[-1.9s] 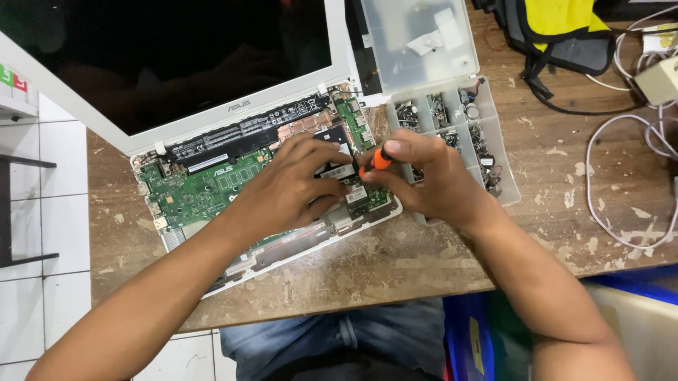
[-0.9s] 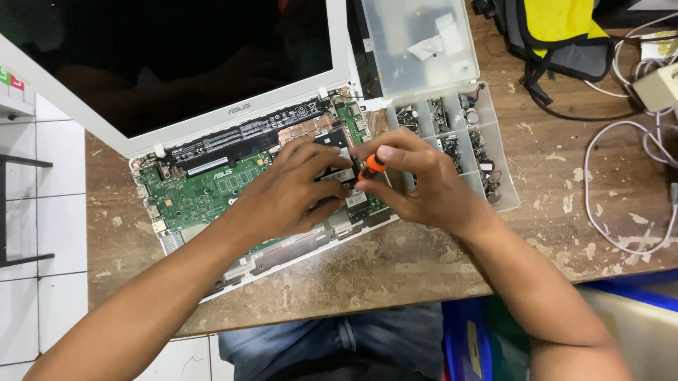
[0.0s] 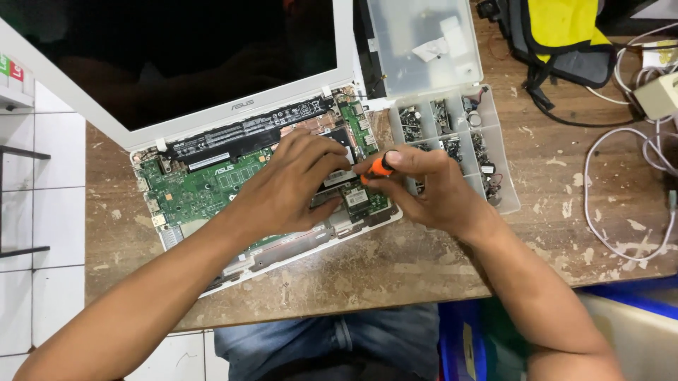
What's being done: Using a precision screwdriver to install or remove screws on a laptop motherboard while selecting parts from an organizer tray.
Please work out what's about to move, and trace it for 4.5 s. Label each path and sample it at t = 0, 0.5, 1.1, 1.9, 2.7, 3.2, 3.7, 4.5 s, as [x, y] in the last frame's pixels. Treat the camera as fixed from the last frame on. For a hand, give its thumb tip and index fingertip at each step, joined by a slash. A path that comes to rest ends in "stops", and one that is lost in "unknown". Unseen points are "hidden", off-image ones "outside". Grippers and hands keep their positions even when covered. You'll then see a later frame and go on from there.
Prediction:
orange and black precision screwdriver: [378, 168] [383, 164] [382, 165] [465, 120] [455, 124] [525, 96] [511, 108] [506, 117]
left hand: [338, 198]/[345, 169] [339, 198]/[342, 170] [341, 200]/[342, 172] [353, 214]/[363, 169] [351, 201]/[362, 166] [352, 202]/[369, 163] [400, 184]/[423, 158] [429, 180]/[425, 174]
right hand: [363, 182]/[383, 148] [375, 181]/[394, 148] [366, 185]/[385, 155] [442, 132]/[512, 108] [434, 143]/[493, 90] [495, 113]/[590, 49] [475, 124]/[558, 77] [475, 131]/[549, 91]

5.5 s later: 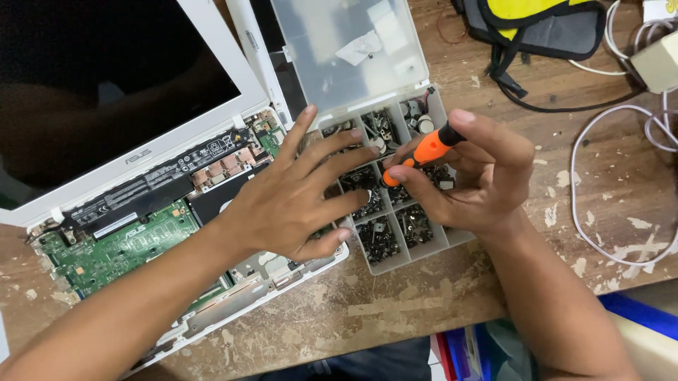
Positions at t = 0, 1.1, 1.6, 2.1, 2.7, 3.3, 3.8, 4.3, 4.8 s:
orange and black precision screwdriver: [422, 155] [420, 159] [391, 173] [383, 172] [429, 136] [435, 133] [432, 145] [427, 152] [430, 152]
left hand: [354, 234]/[357, 201] [362, 259]/[357, 197] [364, 267]/[356, 209] [353, 201]/[343, 196] [374, 226]/[372, 190] [369, 210]/[367, 199] [368, 201]/[373, 193] [367, 200]/[373, 190] [371, 209]/[375, 185]
right hand: [396, 166]/[458, 127] [395, 174]/[458, 139] [373, 189]/[399, 157] [365, 189]/[387, 155] [406, 155]/[477, 93] [409, 149]/[489, 87] [407, 159]/[492, 103] [402, 164]/[490, 129] [408, 165]/[495, 132]

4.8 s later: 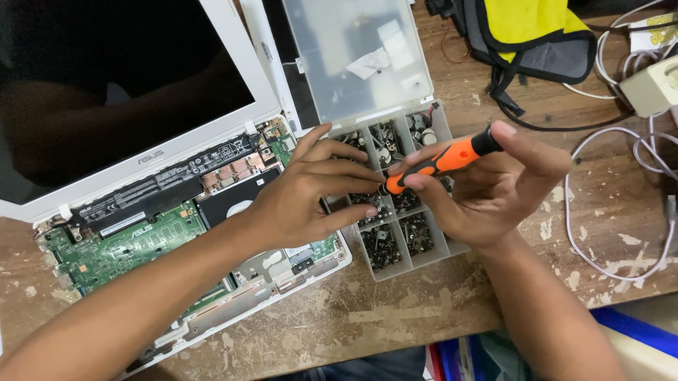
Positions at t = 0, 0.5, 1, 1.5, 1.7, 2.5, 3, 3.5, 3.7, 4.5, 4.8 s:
orange and black precision screwdriver: [436, 163] [440, 163] [449, 161] [459, 150] [445, 155] [316, 82] [268, 90] [258, 108] [250, 115] [240, 105] [239, 97]
left hand: [376, 216]/[380, 194] [371, 207]/[373, 200] [369, 202]/[368, 190] [372, 207]/[368, 194] [370, 200]/[366, 196] [252, 179]/[251, 144] [262, 184]/[258, 155] [258, 181]/[258, 149] [258, 182]/[258, 150] stops
right hand: [414, 175]/[499, 146] [416, 173]/[500, 145] [425, 161]/[522, 147] [433, 151]/[525, 125] [423, 157]/[512, 130] [303, 96]/[332, 26] [270, 110]/[267, 54] [276, 130]/[238, 67] [277, 138]/[224, 89] [262, 124]/[232, 85] [262, 114]/[225, 72]

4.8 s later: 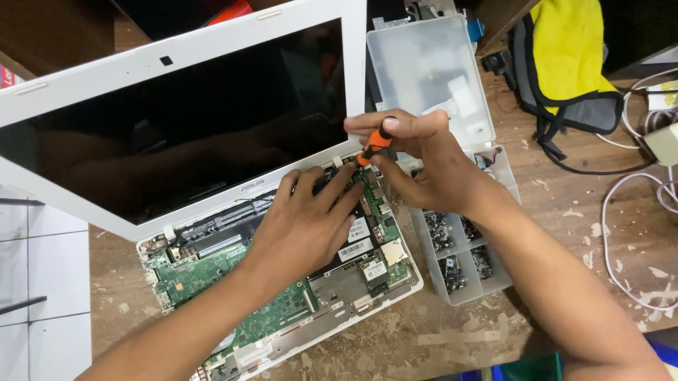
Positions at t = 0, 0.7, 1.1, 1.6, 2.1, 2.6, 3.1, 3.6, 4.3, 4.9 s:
orange and black precision screwdriver: [375, 144] [374, 146] [380, 142] [368, 154] [375, 145] [504, 135] [539, 172] [537, 190] [523, 194] [516, 195]
left hand: [352, 216]/[357, 184] [348, 212]/[357, 188] [348, 215]/[359, 187] [346, 213]/[363, 183] [349, 216]/[363, 183] [356, 220]/[368, 185] [417, 205]/[424, 172] [436, 243]/[442, 232] [433, 239]/[441, 217] [433, 246]/[432, 242]
right hand: [378, 156]/[386, 128] [362, 167]/[382, 128] [373, 161]/[394, 121] [362, 167]/[351, 153] [367, 161]/[378, 121] [469, 145]/[564, 111] [501, 186]/[582, 133] [501, 207]/[579, 160] [488, 207]/[552, 167] [478, 207]/[539, 176]

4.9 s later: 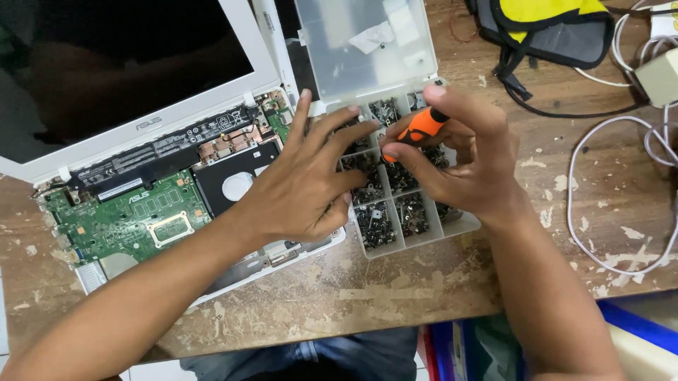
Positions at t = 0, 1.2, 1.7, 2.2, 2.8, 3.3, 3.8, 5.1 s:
orange and black precision screwdriver: [417, 129] [419, 133] [400, 142] [387, 149] [452, 102] [451, 97] [446, 98] [313, 70]
left hand: [346, 196]/[352, 193] [341, 192]/[358, 176] [343, 192]/[354, 176] [342, 179]/[357, 164] [374, 188]/[371, 166] [372, 184]/[370, 165] [368, 181]/[360, 169] [277, 170]/[267, 100]
right hand: [386, 149]/[430, 99] [387, 149]/[443, 109] [373, 154]/[407, 119] [369, 167]/[387, 131] [433, 107]/[495, 41] [438, 96]/[491, 33] [430, 102]/[485, 41] [302, 97]/outside

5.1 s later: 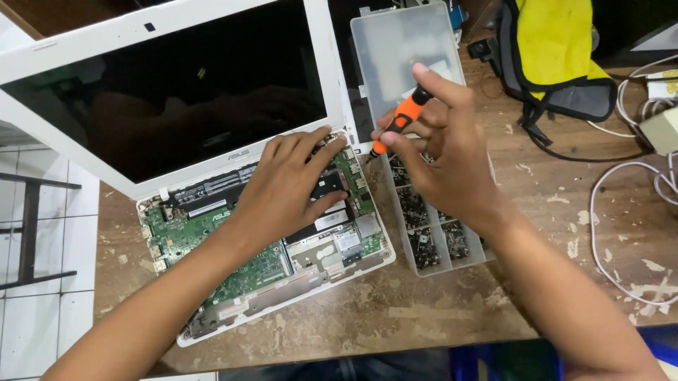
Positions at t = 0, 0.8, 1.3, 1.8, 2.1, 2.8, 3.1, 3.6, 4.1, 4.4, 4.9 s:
orange and black precision screwdriver: [400, 121] [367, 130] [362, 146] [366, 145] [370, 141] [358, 136] [354, 136] [361, 133] [375, 144] [363, 140] [367, 137]
left hand: [344, 197]/[343, 140] [339, 192]/[340, 152] [338, 192]/[341, 152] [337, 191]/[336, 159] [335, 188]/[336, 167] [336, 187]/[337, 164] [335, 189]/[338, 166] [338, 194]/[343, 165] [336, 189]/[340, 168] [337, 187]/[341, 169] [317, 164]/[309, 169]
right hand: [384, 139]/[418, 73] [366, 149]/[370, 104] [364, 168]/[361, 112] [359, 167]/[367, 115] [365, 160]/[369, 111] [360, 154]/[358, 108] [360, 150]/[351, 110] [361, 153]/[362, 102] [356, 162]/[366, 122] [359, 158]/[368, 114] [366, 155]/[363, 101]

